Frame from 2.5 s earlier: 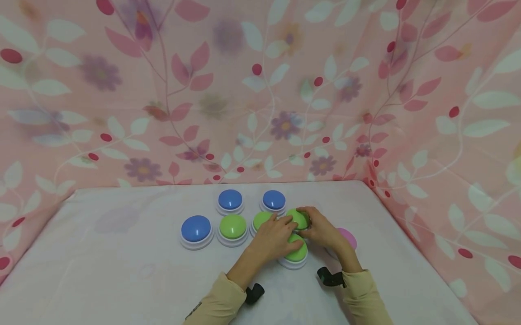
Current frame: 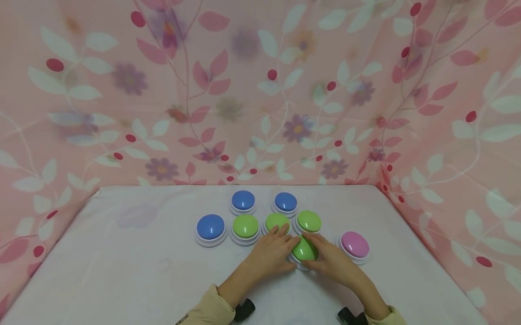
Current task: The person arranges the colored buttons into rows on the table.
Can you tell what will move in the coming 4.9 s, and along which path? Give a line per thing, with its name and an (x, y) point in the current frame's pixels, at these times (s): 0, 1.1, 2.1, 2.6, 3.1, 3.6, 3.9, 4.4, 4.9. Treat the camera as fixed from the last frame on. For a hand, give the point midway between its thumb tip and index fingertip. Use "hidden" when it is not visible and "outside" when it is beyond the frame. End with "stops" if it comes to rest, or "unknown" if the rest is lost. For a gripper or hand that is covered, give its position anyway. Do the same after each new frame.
green button with white base: (304, 251) (304, 250) (286, 244) (265, 242) (239, 246) (219, 252) (209, 258) (204, 265) (205, 266)
left hand: (296, 254) (296, 253) (278, 250) (256, 251) (230, 258) (211, 264) (202, 269) (198, 274) (198, 275)
right hand: (300, 250) (299, 250) (282, 243) (258, 243) (232, 247) (212, 254) (201, 261) (198, 266) (198, 268)

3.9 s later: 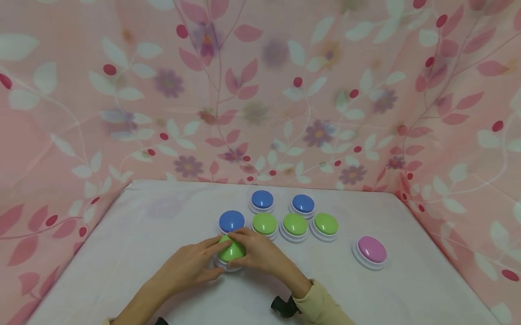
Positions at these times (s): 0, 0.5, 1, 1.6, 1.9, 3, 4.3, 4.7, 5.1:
left hand: (225, 259) (221, 264) (221, 265) (219, 263) (219, 260) (232, 235) (256, 200) stops
right hand: (225, 252) (221, 257) (221, 259) (222, 254) (225, 251) (249, 217) (262, 197) (259, 201) (259, 201)

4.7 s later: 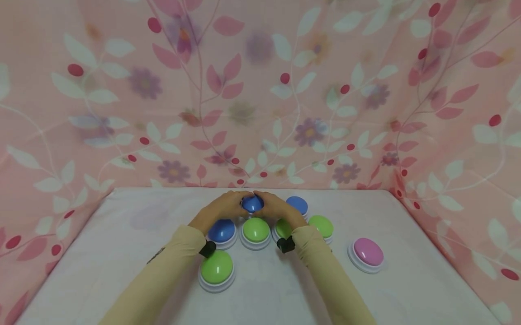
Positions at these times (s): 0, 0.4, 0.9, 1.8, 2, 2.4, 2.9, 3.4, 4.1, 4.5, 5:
blue button with white base: (252, 205) (252, 205) (252, 205) (252, 201) (251, 200) (250, 197) (253, 198) (256, 211) (256, 238) (258, 249) (257, 260)
left hand: (249, 206) (250, 206) (250, 206) (248, 203) (247, 201) (244, 199) (245, 202) (247, 219) (248, 252) (251, 264) (251, 274)
right hand: (250, 204) (250, 205) (249, 204) (249, 198) (248, 198) (246, 197) (251, 196) (254, 208) (254, 237) (256, 248) (255, 258)

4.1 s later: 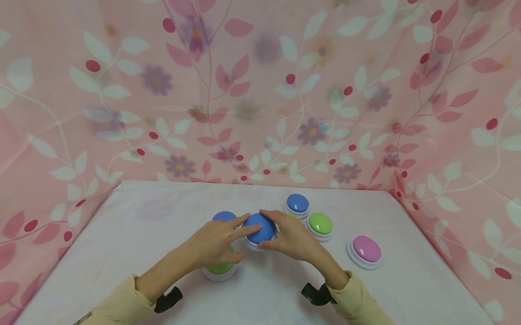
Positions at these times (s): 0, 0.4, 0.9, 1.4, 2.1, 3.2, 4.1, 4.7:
blue button with white base: (260, 230) (261, 241) (259, 252) (259, 259) stops
left hand: (251, 244) (254, 256) (253, 265) (253, 270) (252, 271) (258, 256) (278, 221) (292, 207)
right hand: (257, 230) (258, 241) (258, 251) (256, 258) (256, 259) (264, 243) (294, 203) (300, 196)

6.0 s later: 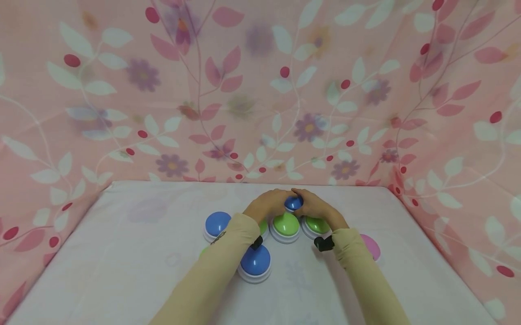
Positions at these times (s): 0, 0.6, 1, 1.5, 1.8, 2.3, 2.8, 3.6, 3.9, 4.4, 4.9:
blue button with white base: (293, 203) (293, 203) (292, 202) (291, 197) (292, 194) (292, 192) (294, 197) (295, 214) (296, 223) (296, 236) (296, 246)
left hand: (290, 204) (288, 204) (288, 203) (286, 199) (287, 197) (285, 195) (288, 204) (290, 226) (289, 236) (289, 251) (289, 262)
right hand: (291, 202) (291, 202) (290, 200) (288, 196) (287, 193) (289, 191) (290, 196) (292, 214) (291, 222) (292, 236) (290, 247)

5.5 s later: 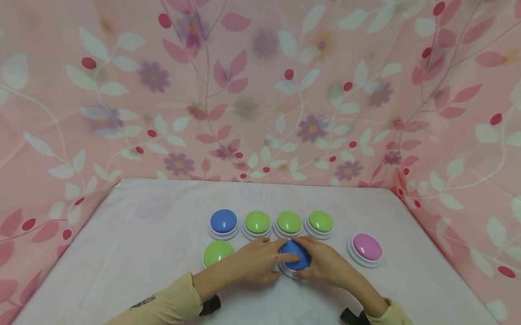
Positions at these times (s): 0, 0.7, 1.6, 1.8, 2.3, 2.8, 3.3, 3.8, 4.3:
left hand: (289, 269) (289, 270) (290, 268) (292, 266) (314, 263) (339, 257) (356, 263) (358, 264) (360, 267)
right hand: (290, 258) (290, 259) (293, 258) (297, 255) (315, 246) (343, 241) (359, 244) (363, 248) (364, 249)

